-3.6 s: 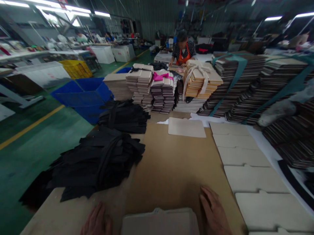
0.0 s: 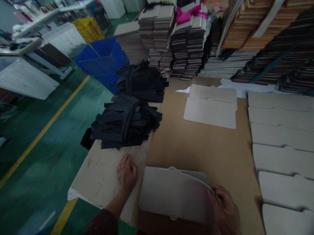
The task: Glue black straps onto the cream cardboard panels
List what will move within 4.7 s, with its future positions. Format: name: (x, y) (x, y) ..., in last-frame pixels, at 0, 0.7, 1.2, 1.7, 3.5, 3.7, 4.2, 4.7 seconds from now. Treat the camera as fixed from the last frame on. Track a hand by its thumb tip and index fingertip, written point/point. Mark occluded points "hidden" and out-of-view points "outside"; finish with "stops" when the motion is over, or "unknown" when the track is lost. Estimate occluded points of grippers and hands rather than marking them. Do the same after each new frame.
cream cardboard panel: (176, 194) (202, 131) (204, 129) (203, 130) (210, 126) stops
cream cardboard panel: hidden (174, 174) (174, 174) (174, 174) hidden (148, 137) (190, 159) (209, 148)
right hand: (209, 190)/(210, 191) (227, 119)/(230, 120) (230, 119)/(231, 119) (229, 123)/(233, 121) (230, 173)/(223, 165) (204, 192)/(201, 169) (218, 180)/(215, 172) unknown

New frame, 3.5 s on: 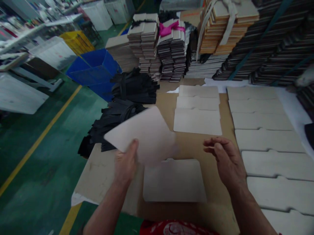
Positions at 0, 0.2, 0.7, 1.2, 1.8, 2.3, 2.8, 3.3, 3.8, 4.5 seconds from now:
cream cardboard panel: hidden (147, 130) (185, 146) (201, 136) stops
right hand: (212, 147)/(208, 144) (195, 166)/(193, 151) (208, 160)/(206, 155) unknown

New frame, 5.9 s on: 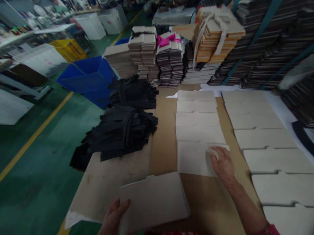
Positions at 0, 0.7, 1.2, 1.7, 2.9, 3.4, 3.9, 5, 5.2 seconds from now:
cream cardboard panel: hidden hidden hidden hidden (128, 215) (208, 196) stops
cream cardboard panel: hidden hidden hidden hidden hidden hidden hidden (138, 208) (160, 208)
stack of cream cardboard panels: (154, 202) (138, 201) (140, 200) (142, 200) (132, 212) (139, 199) (139, 204) (136, 208) (125, 211)
left hand: (130, 200)/(130, 193) (116, 201)/(113, 195) unknown
right hand: (210, 155)/(209, 150) (182, 159)/(182, 151) (176, 166)/(177, 155) (179, 172)/(178, 164) (160, 189)/(161, 189) (232, 174)/(229, 175) (227, 177)/(229, 171) (161, 191)/(160, 191) (184, 193)/(181, 191)

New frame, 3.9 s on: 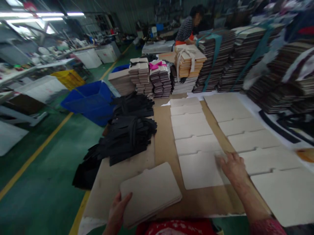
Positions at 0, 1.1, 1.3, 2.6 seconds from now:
cream cardboard panel: hidden (149, 197) (168, 189) (213, 195)
stack of cream cardboard panels: (150, 194) (148, 199) (138, 204) (151, 194)
right hand: (217, 157)/(219, 154) (167, 176)/(166, 178) (185, 172)/(183, 173) (217, 174)/(217, 169)

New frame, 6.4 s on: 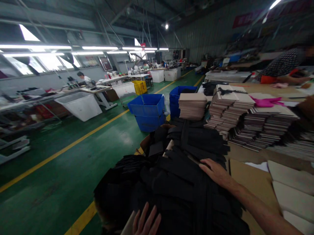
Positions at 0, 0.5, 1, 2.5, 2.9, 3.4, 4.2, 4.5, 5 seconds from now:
large bundle of black straps: (189, 196) (187, 194) (186, 181) stops
left hand: (151, 226)/(161, 216) (156, 218)/(162, 202) (166, 205)/(164, 184) outside outside outside outside outside outside
right hand: (201, 164)/(198, 161) (195, 164)/(192, 158) (198, 159)/(199, 155) outside outside outside outside outside outside

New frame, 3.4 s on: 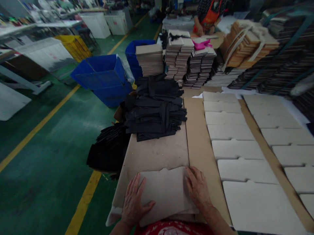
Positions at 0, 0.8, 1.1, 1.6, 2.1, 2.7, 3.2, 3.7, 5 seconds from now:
cream cardboard panel: (164, 195) (185, 148) stops
cream cardboard panel: hidden (167, 190) (167, 190) (167, 190) (169, 194) (185, 170) (184, 169) (186, 173) (186, 173)
stack of cream cardboard panels: (164, 196) (167, 193) (167, 193) (167, 193) (167, 193) (165, 197) (151, 206) (131, 218) (135, 213)
left hand: (149, 200)/(145, 180) (147, 194)/(145, 179) (147, 194)/(145, 179) (149, 196)/(145, 179) (149, 197)/(145, 180) (146, 190)/(135, 179) unknown
right hand: (188, 178)/(185, 170) (202, 139)/(201, 138) (203, 142)/(205, 137) (187, 172)/(187, 166) (188, 180)/(188, 181) (204, 155)/(203, 157) (202, 155)/(202, 153) (179, 179)/(175, 174) (167, 194)/(168, 183)

